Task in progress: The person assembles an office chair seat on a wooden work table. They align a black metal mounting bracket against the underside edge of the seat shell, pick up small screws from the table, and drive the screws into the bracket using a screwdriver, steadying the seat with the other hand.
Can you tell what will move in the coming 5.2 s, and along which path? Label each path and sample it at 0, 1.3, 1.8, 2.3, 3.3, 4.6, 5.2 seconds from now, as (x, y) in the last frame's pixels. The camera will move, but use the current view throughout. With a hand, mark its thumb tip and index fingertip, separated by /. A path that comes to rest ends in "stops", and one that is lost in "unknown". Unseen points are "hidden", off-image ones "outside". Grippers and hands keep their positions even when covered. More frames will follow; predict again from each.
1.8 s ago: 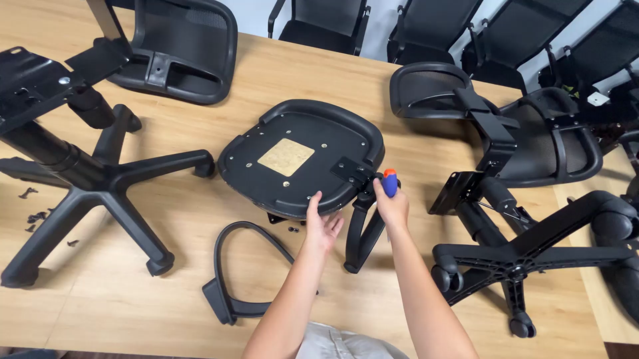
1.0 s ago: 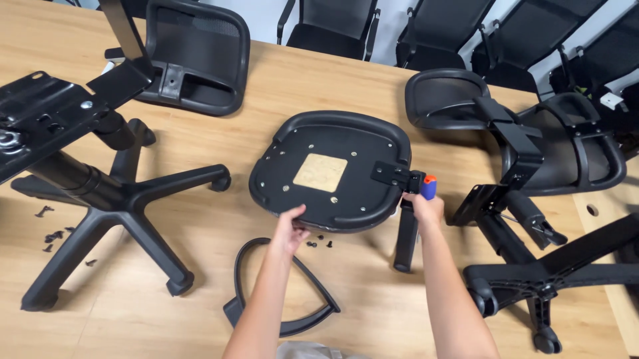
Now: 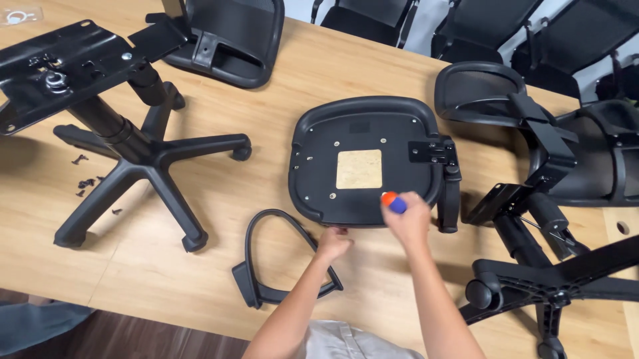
blue and orange screwdriver: (396, 204) (357, 224) (357, 219) (357, 218) (358, 223) (368, 224) (367, 225)
black metal mounting bracket: hidden (295, 201) (295, 209) (295, 209) (295, 209) (306, 209) (310, 236)
bunch of small black screws: (318, 217) (318, 217) (320, 211) (319, 227) (317, 251) (347, 255) (347, 255)
left hand: (352, 239)/(349, 228) (305, 218)/(308, 210) (334, 224)/(329, 206) (341, 235)/(340, 209) (339, 245)/(342, 238) (321, 209)/(297, 207) (304, 232)/(305, 234)
right hand: (383, 199)/(394, 201) (341, 226)/(349, 192) (340, 221)/(349, 190) (340, 218)/(347, 186) (342, 225)/(347, 191) (349, 226)/(357, 198) (350, 225)/(358, 201)

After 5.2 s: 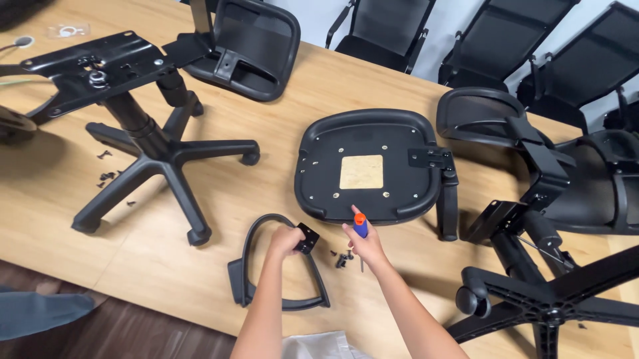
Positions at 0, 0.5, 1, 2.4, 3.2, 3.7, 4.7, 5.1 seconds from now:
blue and orange screwdriver: (360, 228) (359, 220) (358, 225) (346, 237) (353, 246) (370, 240) (378, 216) (378, 214)
black metal mounting bracket: (307, 238) (320, 210) (339, 211) (330, 225) (341, 228) (336, 228) (336, 235) (332, 228)
black loop armrest: (279, 263) (279, 263) (279, 261) (303, 257) (311, 243) (306, 244) (307, 247) (306, 250)
left hand: (302, 234)/(303, 237) (314, 214)/(317, 207) (272, 210)/(262, 205) (270, 222)/(298, 218) (311, 238)/(310, 201) (312, 233)/(307, 200) stops
right hand: (343, 226)/(354, 206) (344, 215)/(346, 209) (340, 215)/(342, 216) (323, 230)/(329, 232) (328, 238)/(335, 237) (356, 226)/(355, 232) (356, 221)/(363, 222) (357, 220)/(361, 219)

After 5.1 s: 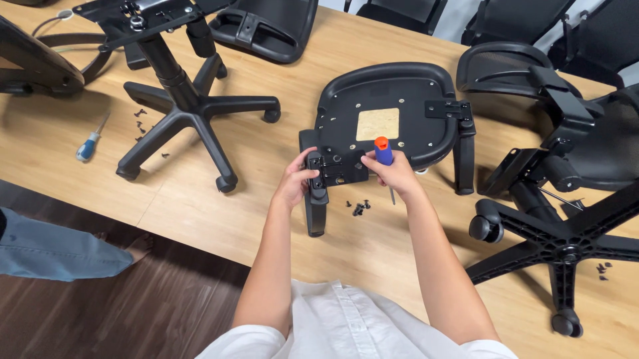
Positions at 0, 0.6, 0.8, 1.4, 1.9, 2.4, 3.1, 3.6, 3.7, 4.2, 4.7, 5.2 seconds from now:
blue and orange screwdriver: (384, 156) (402, 161) (405, 160) (392, 201) (364, 189) (382, 185) (385, 195) (382, 211) stops
black loop armrest: (315, 190) (314, 207) stops
small black screw: hidden hidden hidden hidden hidden hidden hidden hidden hidden hidden (363, 211) (383, 162)
left hand: (317, 174)/(317, 147) (311, 180)/(312, 160) (311, 177)/(311, 158) (315, 176)/(315, 157) (310, 179)/(310, 159) (309, 179)/(309, 158) (308, 178)/(308, 158) (311, 178)/(312, 158) stops
right hand: (363, 159)/(367, 161) (379, 165)/(377, 166) (381, 165)/(380, 167) (386, 211)/(395, 204) (358, 204)/(361, 194) (375, 195)/(386, 189) (374, 207)/(381, 196) (358, 215)/(359, 212) (359, 214)/(360, 212) (359, 216)/(364, 212) (364, 215)/(364, 210) (383, 167)/(383, 158)

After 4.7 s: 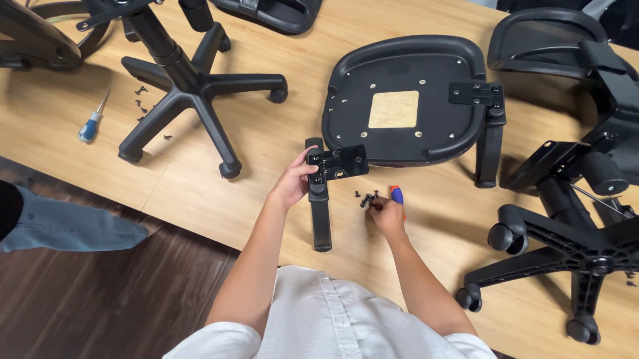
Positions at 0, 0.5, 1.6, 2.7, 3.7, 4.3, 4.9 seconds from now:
small black screw: (372, 203) (395, 154) (323, 162) (316, 163) stops
right hand: (373, 207)/(374, 201) (395, 160)/(396, 151) (323, 155)/(324, 157) (317, 165)/(320, 157) stops

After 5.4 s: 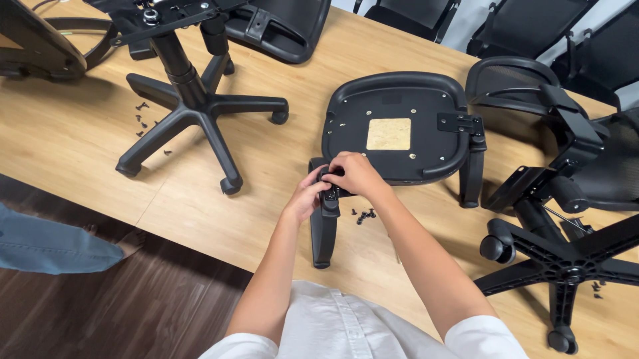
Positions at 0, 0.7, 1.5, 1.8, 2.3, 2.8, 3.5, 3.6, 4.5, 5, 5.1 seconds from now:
black metal mounting bracket: (344, 190) (341, 176) (334, 171) (333, 171) (333, 172) (335, 174) (345, 181) (345, 181) (339, 180) (351, 163) (352, 162)
black loop armrest: (323, 215) (317, 211) (317, 205) (317, 204) (316, 204) (318, 206) (322, 215) (323, 215) (323, 216) (320, 212) (321, 210)
small black screw: (326, 175) (315, 171) (309, 167) (308, 167) (308, 167) (310, 169) (319, 175) (320, 175) (330, 174) (328, 162) (328, 160)
small black screw: hidden hidden hidden (371, 209) (370, 208) (370, 205) (406, 171) (402, 175) (337, 181) stops
left hand: (328, 185)/(328, 166) (316, 180)/(317, 160) (311, 175)/(311, 156) (311, 176)/(311, 157) (311, 175)/(310, 156) (312, 178)/(313, 158) (321, 185)/(322, 165) (322, 184)/(322, 164) (331, 182)/(330, 164) (329, 168)/(325, 152) (330, 168)/(326, 151)
right hand: (326, 179)/(330, 171) (397, 190)/(396, 192) (366, 215)/(370, 201) (368, 213)/(370, 204) (368, 215)/(368, 204) (368, 207)/(370, 203) (411, 172)/(402, 169) (409, 174)/(400, 172) (345, 185)/(337, 170) (336, 195)/(334, 180) (343, 188)/(340, 180)

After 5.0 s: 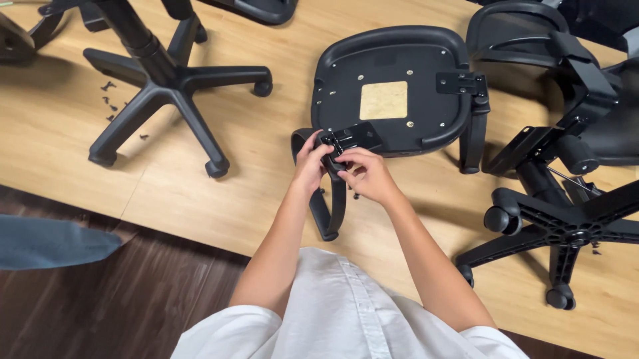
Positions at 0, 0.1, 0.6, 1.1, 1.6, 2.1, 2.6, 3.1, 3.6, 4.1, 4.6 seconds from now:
black metal mounting bracket: (352, 139) (354, 137) (344, 141) (340, 149) (348, 148) (352, 152) (342, 148) (347, 145) stops
small black screw: (327, 139) (328, 136) (316, 139) (312, 146) (319, 146) (325, 150) stops
small black screw: (337, 165) (341, 161) (323, 159) (320, 168) (327, 166) (332, 169) hidden hidden hidden hidden hidden
small black screw: hidden hidden hidden (340, 171) (341, 171) (386, 151) (330, 166) stops
left hand: (329, 146)/(323, 128) (331, 146)/(325, 127) (319, 149)/(315, 130) (315, 155)/(311, 135) (322, 156)/(319, 134) (327, 159)/(326, 138) stops
right hand: (340, 175)/(336, 159) (346, 167)/(343, 158) (356, 181)/(359, 163) (340, 173)/(338, 166) (343, 172)/(345, 170) (388, 155)/(386, 143) (335, 172)/(331, 161) (335, 175)/(333, 163) stops

